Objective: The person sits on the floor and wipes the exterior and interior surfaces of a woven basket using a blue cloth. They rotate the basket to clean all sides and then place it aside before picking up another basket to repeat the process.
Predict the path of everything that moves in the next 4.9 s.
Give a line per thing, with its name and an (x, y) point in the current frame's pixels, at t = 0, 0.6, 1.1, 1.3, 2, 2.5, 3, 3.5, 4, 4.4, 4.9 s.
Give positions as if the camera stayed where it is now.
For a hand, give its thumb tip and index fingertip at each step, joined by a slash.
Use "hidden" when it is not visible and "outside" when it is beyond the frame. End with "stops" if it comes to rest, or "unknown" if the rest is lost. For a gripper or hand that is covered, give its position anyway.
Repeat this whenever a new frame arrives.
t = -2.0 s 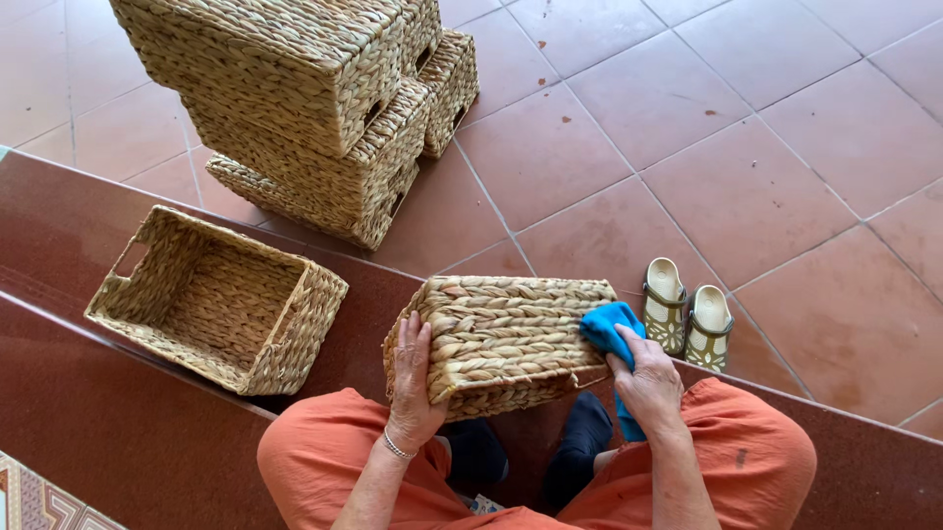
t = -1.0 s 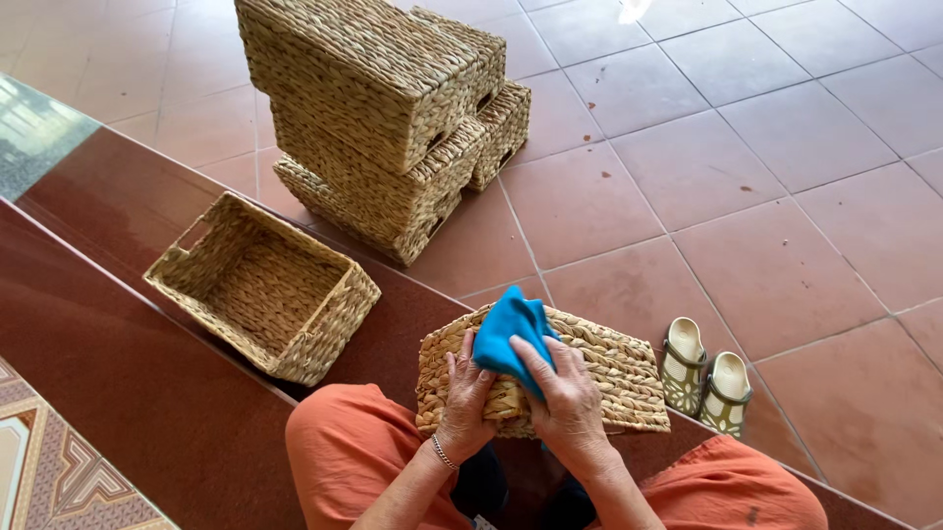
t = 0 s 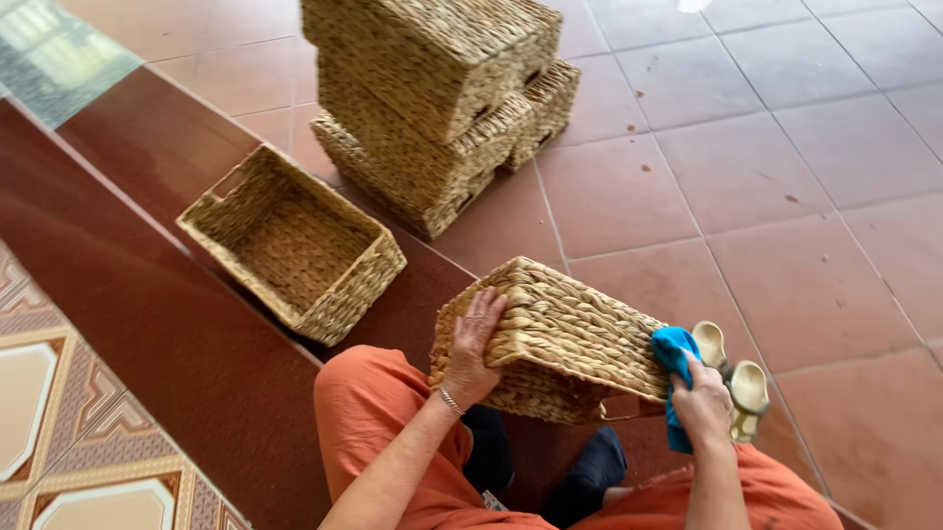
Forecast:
blue cloth: (675, 358) (554, 311) (679, 332) (566, 317) (647, 363) (590, 352) (640, 359) (660, 324) (609, 326) (524, 355) (636, 318)
small woven basket: (548, 342) (583, 344) (573, 338) (590, 338) (532, 325) (526, 322) (524, 307) (571, 352) (558, 356) (562, 353) (551, 357)
left hand: (515, 347)/(503, 295) (516, 330)/(501, 285) (511, 331)/(496, 279) (510, 331)/(498, 280) (458, 327)/(441, 282) (453, 334)/(435, 312) (506, 394)/(498, 375) (519, 316)/(511, 332) (491, 316)/(483, 338) (478, 306)/(475, 322) (481, 314)/(482, 332)
right hand: (667, 367)/(679, 342) (580, 357)/(572, 316) (666, 357)/(679, 327) (583, 367)/(576, 325) (641, 374)/(656, 358) (578, 378)/(589, 353) (632, 366)/(646, 347) (649, 357)/(665, 326) (628, 368)/(608, 339) (555, 395)/(533, 367) (642, 352)/(629, 317)

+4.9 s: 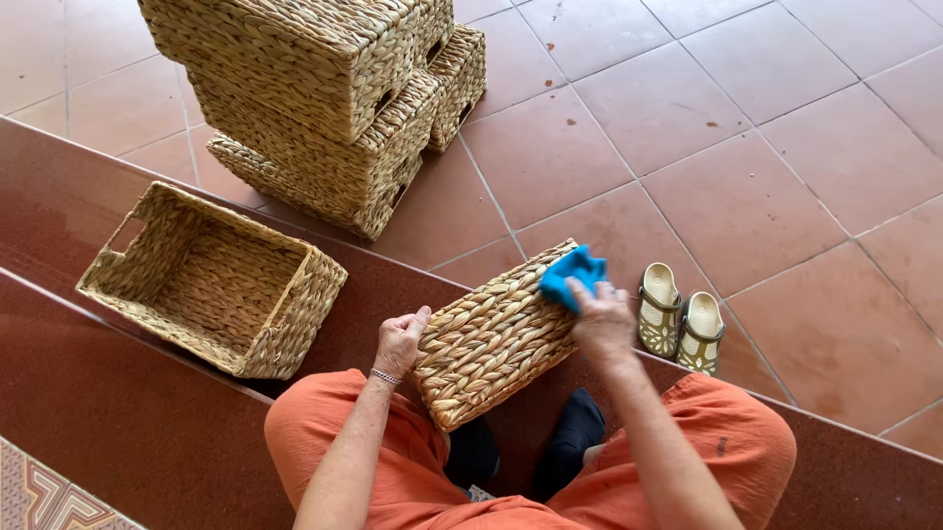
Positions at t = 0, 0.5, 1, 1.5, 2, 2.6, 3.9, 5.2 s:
blue cloth: (572, 278) (546, 297) (587, 286) (586, 284) (530, 307) (552, 303) (687, 359) (579, 219)
small woven basket: (504, 336) (511, 333) (505, 334) (502, 333) (507, 328) (506, 332) (642, 169) (697, 155)
larger woven basket: (212, 283) (212, 283) (212, 283) (212, 283) (212, 283) (212, 283) (212, 283) (262, 258)
left hand: (426, 310)/(432, 327) (429, 311)/(432, 332) (508, 285)/(505, 280) (509, 285)/(508, 280) (420, 305)/(426, 323) (424, 301)/(430, 314) (691, 159)/(660, 172) (324, 309)/(309, 308)
right hand: (584, 310)/(565, 279) (567, 331)/(538, 305) (602, 321)/(583, 286) (599, 321)/(581, 286) (547, 345)/(525, 317) (570, 340)/(547, 306) (682, 350)/(691, 341) (582, 234)/(572, 199)

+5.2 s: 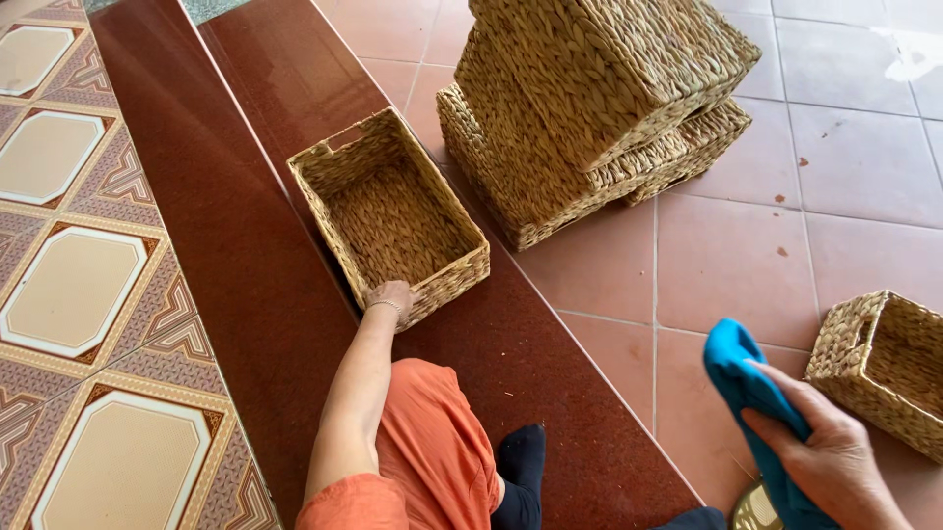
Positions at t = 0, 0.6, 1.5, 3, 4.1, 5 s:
blue cloth: (756, 397) (789, 448) (738, 440) (548, 454) (816, 438) (599, 480)
larger woven basket: (389, 221) (511, 283) (656, 452) (680, 423) (646, 431) (670, 394)
left hand: (418, 296)/(404, 286) (461, 251)/(447, 259) (601, 356)/(586, 375) (569, 330)/(580, 349) (584, 345)/(580, 359) (565, 320)/(562, 343)
right hand: (750, 417)/(760, 368) (780, 448)/(797, 402) (716, 498)/(723, 450) (577, 499)/(561, 465) (779, 486)/(807, 440) outside/(608, 502)

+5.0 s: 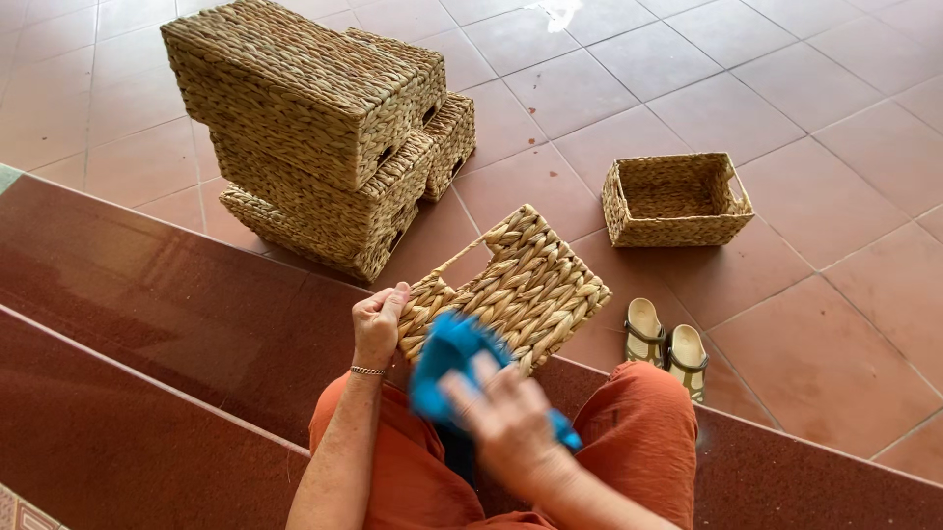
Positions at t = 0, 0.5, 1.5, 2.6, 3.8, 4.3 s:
blue cloth: (457, 368) (567, 269) (461, 311) (571, 263) (484, 353) (632, 320)
larger woven basket: (501, 299) (487, 326) (500, 318) (486, 314) (468, 290) (462, 323)
left hand: (403, 288)/(411, 307) (406, 294)/(418, 312) (403, 288)/(417, 311) (403, 288)/(415, 300) (417, 240)/(421, 238) (506, 213)/(485, 238)
right hand: (489, 399)/(466, 377) (572, 311)/(562, 274) (482, 338)/(461, 317) (571, 300)/(562, 267) (499, 383)/(475, 356) (621, 340)/(633, 310)

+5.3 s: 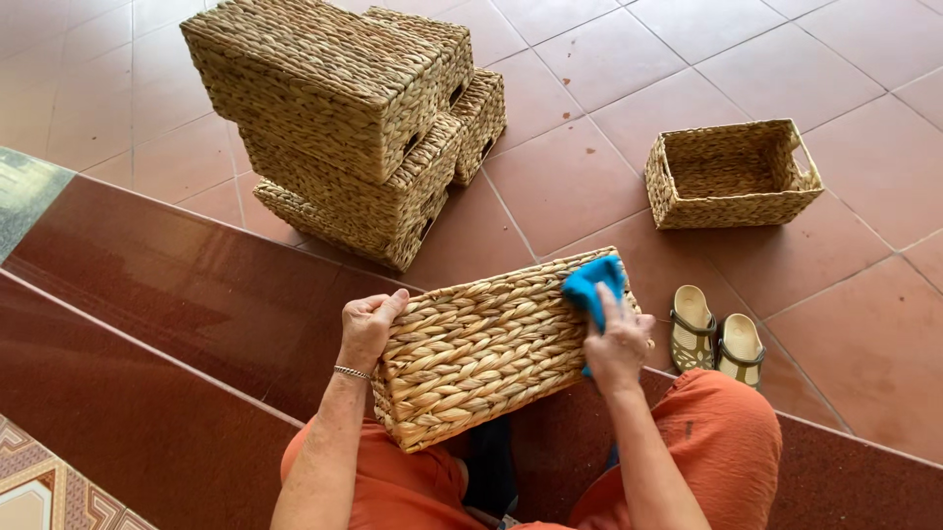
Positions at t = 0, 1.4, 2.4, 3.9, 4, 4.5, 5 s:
blue cloth: (594, 289) (553, 293) (554, 265) (587, 283) (576, 292) (515, 358) (433, 425)
larger woven basket: (498, 349) (488, 346) (485, 346) (471, 351) (471, 355) (475, 343) (478, 329)
left hand: (404, 287)/(409, 307) (405, 345)/(411, 349) (437, 318)/(438, 342) (523, 296)/(519, 304) (525, 291)/(520, 302) (403, 327)/(398, 340) (390, 334)/(386, 351)
right hand: (587, 315)/(592, 281) (571, 329)/(553, 292) (567, 307)/(548, 273) (589, 321)/(593, 290) (582, 330)/(574, 293) (542, 378)/(518, 357) (464, 436)/(434, 423)

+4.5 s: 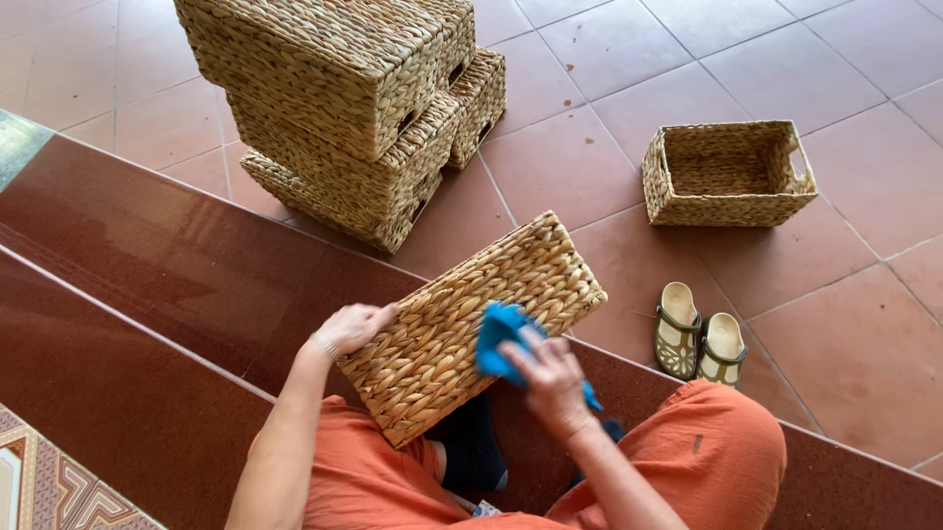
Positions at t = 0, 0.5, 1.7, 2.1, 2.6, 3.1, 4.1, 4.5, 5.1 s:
blue cloth: (508, 343) (423, 404) (577, 276) (531, 304) (570, 263) (457, 325) (442, 388) (470, 342) (544, 297)
larger woven basket: (469, 327) (473, 313) (462, 303) (475, 319) (464, 348) (482, 338) (490, 305) (491, 312) (469, 326)
left hand: (398, 307)/(392, 320) (385, 313)/(379, 330) (493, 339)/(509, 321) (399, 309)/(384, 329) (411, 324)/(401, 348) (394, 309)/(409, 321) (403, 294)/(397, 322) (404, 288)/(399, 305) (402, 290)/(400, 298)
right hand: (534, 364)/(512, 342) (454, 416)/(425, 401) (578, 307)/(575, 277) (544, 338)/(525, 312) (575, 299)/(561, 267) (485, 341)/(461, 328) (474, 402)/(444, 390) (505, 373)/(474, 348) (554, 336)/(536, 304)

